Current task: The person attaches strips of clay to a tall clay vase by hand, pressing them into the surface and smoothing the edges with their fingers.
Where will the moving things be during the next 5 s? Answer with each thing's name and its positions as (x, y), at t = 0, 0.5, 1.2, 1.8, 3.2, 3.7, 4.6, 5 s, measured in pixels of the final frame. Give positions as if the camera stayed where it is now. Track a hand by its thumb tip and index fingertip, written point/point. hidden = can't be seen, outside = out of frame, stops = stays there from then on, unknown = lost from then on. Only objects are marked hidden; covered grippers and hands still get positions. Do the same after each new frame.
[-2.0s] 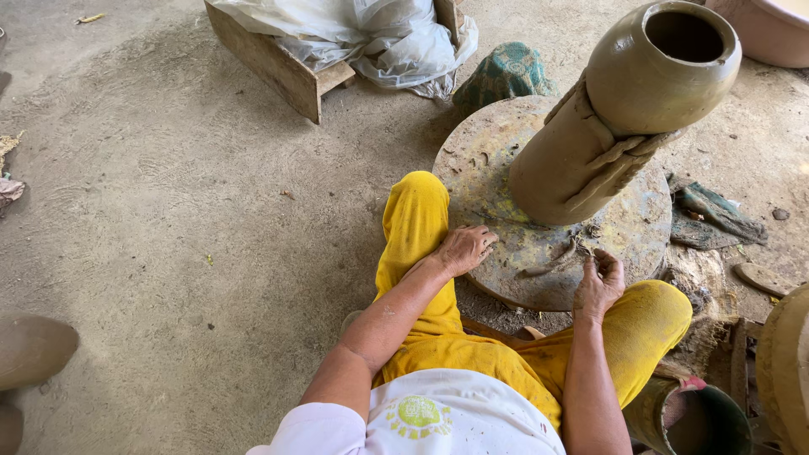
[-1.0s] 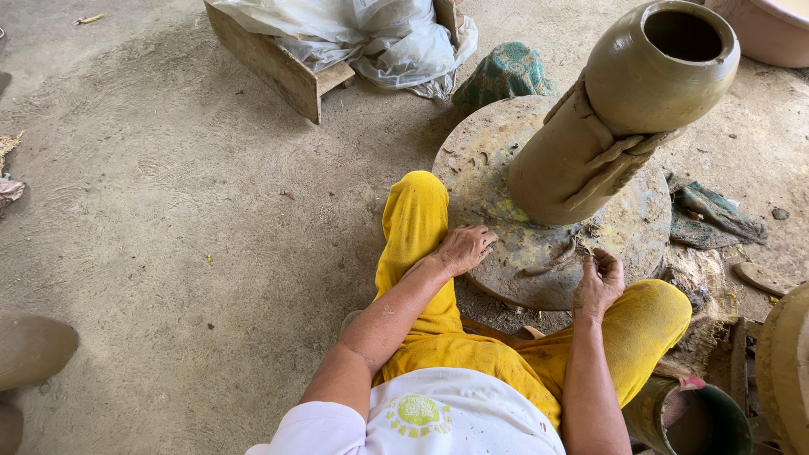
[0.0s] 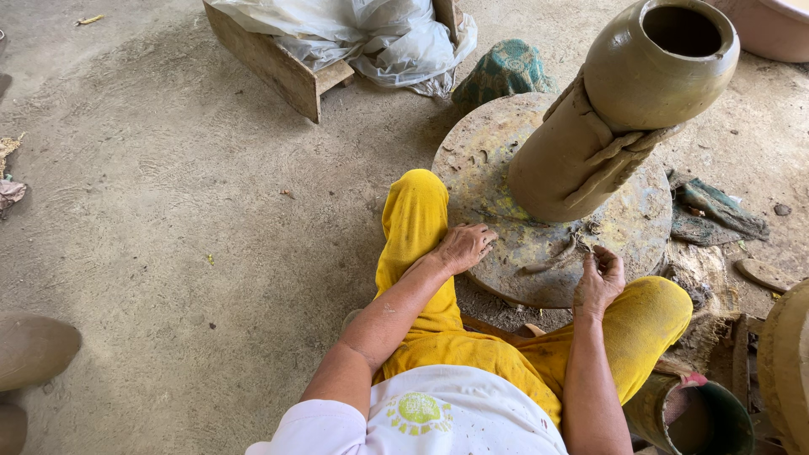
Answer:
round pottery wheel: (552, 220) (552, 220) (552, 220) (552, 220) (552, 220) (552, 220) (552, 220) (554, 245)
left hand: (490, 247)/(493, 235) (490, 247)/(493, 235) (489, 247)/(493, 235) (490, 248)/(493, 236) (487, 245)/(491, 232) (463, 253)/(466, 229) (469, 286)/(471, 249) (471, 288)/(473, 253)
right hand: (589, 254)/(595, 249) (589, 254)/(596, 249) (589, 254)/(596, 249) (589, 253)/(596, 249) (583, 252)/(590, 247) (572, 250)/(579, 242) (553, 227)/(565, 230) (556, 232)/(567, 234)

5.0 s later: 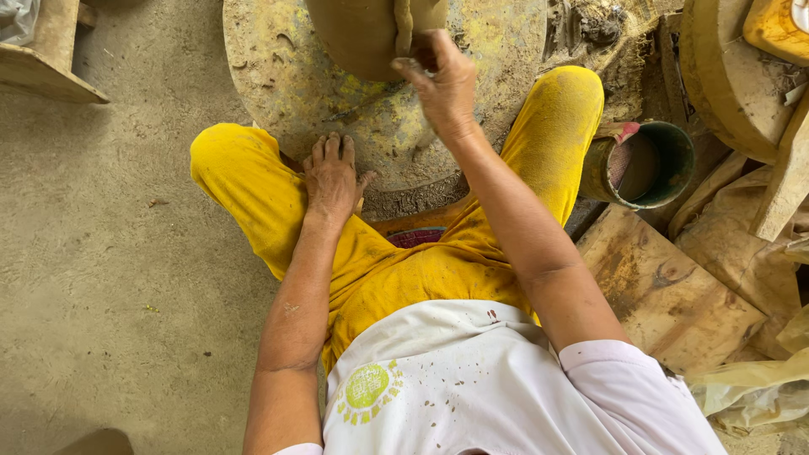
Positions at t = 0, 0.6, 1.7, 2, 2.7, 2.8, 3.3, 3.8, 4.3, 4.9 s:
round pottery wheel: (379, 101) (378, 101) (357, 106) stops
long clay strip: (403, 27) (403, 27) (403, 27) (403, 27) (400, 44) (408, 49) (422, 53) stops
thin metal knife tool: hidden hidden (514, 27) (504, 15) (447, 55) (429, 58) (408, 42) (402, 35) (408, 32) (408, 39)
left hand: (372, 175)/(347, 138) (342, 136)/(333, 124) (388, 72)/(388, 64) (404, 84)/(405, 73) (394, 77)/(401, 74) (405, 93)/(413, 86) (440, 108)/(444, 94) (443, 98)/(449, 86) (452, 106)/(443, 79) (452, 104)/(453, 92)
right hand: (401, 53)/(414, 46) (470, 98)/(465, 91) (489, 46)/(490, 38) (491, 41)/(495, 28) (452, 73)/(451, 43) (437, 76)/(435, 45) (422, 77)/(421, 40) (440, 83)/(423, 51) (474, 72)/(442, 26) (464, 84)/(438, 57)

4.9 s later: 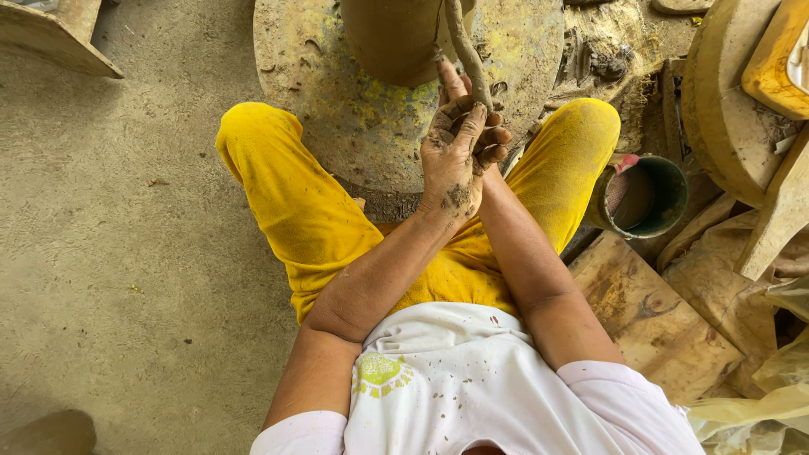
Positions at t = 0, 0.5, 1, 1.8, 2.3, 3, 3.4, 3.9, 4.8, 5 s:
long clay strip: (466, 56) (463, 49) (465, 49) (469, 58) (472, 56) (471, 69) (438, 72) (441, 67) (433, 62) (435, 63)
thin metal knife tool: (437, 45) (436, 43) (435, 60) (450, 60) (449, 45) (444, 97) (442, 117) stops
left hand: (479, 109)/(480, 99) (471, 108)/(476, 99) (472, 102)/(478, 93) (480, 114)/(483, 97) (482, 113)/(488, 96) (475, 125)/(475, 109) (434, 133)/(448, 123) (417, 125)/(435, 124) (393, 123)/(411, 125) (395, 121)/(413, 123)
right hand: (486, 95)/(464, 66) (483, 97)/(462, 74) (470, 93)/(462, 85) (505, 111)/(504, 80) (499, 73)/(469, 42) (463, 97)/(476, 89) (669, 143)/(676, 136) (613, 207)/(614, 210) (495, 33)/(468, 31) (476, 54)/(451, 52)

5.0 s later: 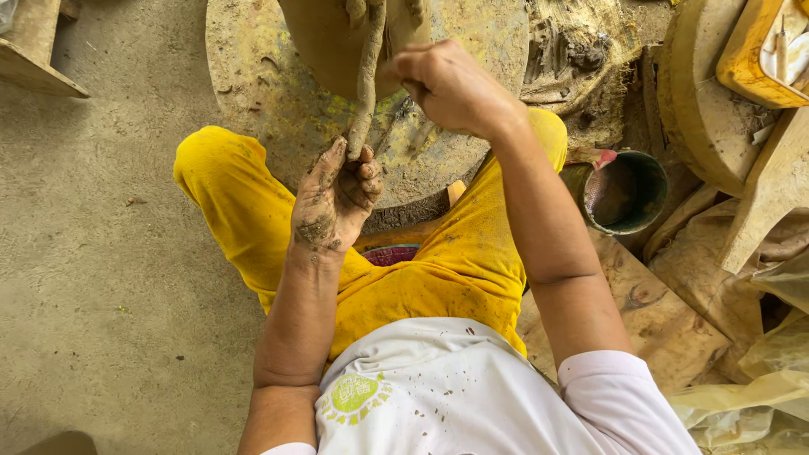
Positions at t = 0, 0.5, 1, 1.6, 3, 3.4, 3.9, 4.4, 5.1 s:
long clay strip: (367, 82) (389, 75) (405, 48) (403, 50) (408, 32) (406, 27) (402, 21) (403, 12) hidden
left hand: (333, 144)/(351, 144) (378, 133)/(389, 128) (386, 151)/(385, 138) (367, 176)/(343, 150) (371, 176)/(352, 152) stops
right hand: (411, 70)/(384, 69) (405, 110)/(397, 95) (406, 81)/(415, 69) (400, 79)/(411, 69) (364, 113)/(416, 56) (366, 109)/(419, 48) (397, 41)/(411, 19) (397, 25)/(413, 5) (397, 2)/outside

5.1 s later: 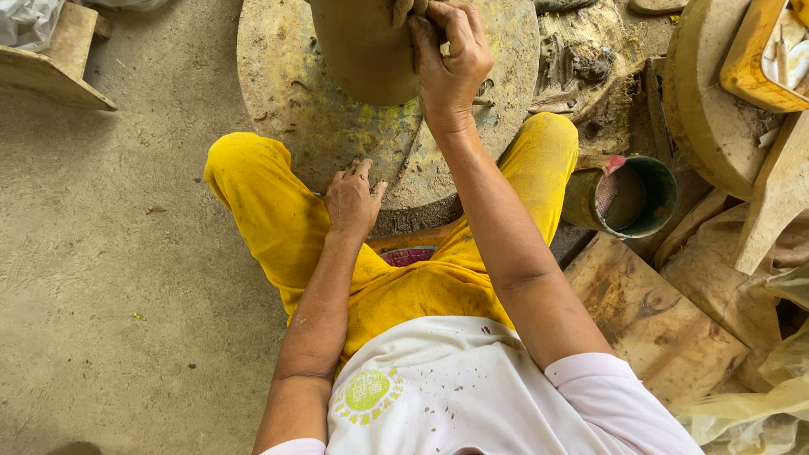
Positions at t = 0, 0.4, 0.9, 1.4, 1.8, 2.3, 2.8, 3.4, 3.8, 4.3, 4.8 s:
left hand: (383, 189)/(366, 164) (384, 190)/(367, 164) (390, 195)/(373, 162) (390, 192)/(365, 150) (381, 194)/(356, 147) (375, 187)/(348, 141) (367, 184)/(340, 139) (365, 180)/(336, 134) stops
right hand: (417, 18)/(428, 7) (424, 7)/(428, 1) (442, 18)/(443, 15) (413, 102)/(446, 60) (431, 89)/(491, 8) (429, 89)/(490, 5) (422, 78)/outside (411, 68)/outside (423, 59)/outside (420, 50)/outside (409, 25)/outside

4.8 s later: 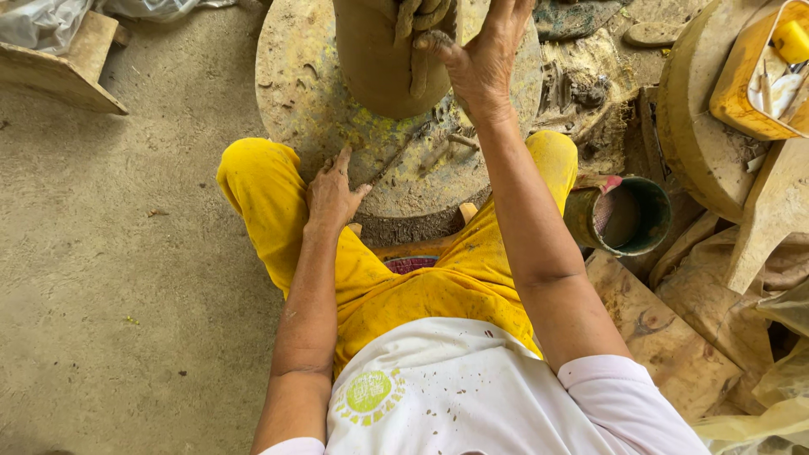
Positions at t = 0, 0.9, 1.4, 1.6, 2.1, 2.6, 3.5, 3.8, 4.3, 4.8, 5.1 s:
left hand: (369, 187)/(344, 143) (371, 189)/(346, 146) (371, 190)/(346, 148) (371, 189)/(347, 146) (371, 189)/(347, 146) (372, 189)/(347, 146) (373, 189)/(348, 145) (374, 189)/(348, 144) (380, 190)/(356, 148) (382, 195)/(361, 153) (385, 196)/(366, 155)
right hand: (424, 39)/outside (431, 57)/outside (427, 65)/outside (430, 65)/outside (427, 74)/(503, 4) (418, 73)/(500, 13) (410, 90)/(499, 24) (411, 91)/(496, 26) (454, 69)/(465, 34) (437, 36)/outside (449, 31)/outside

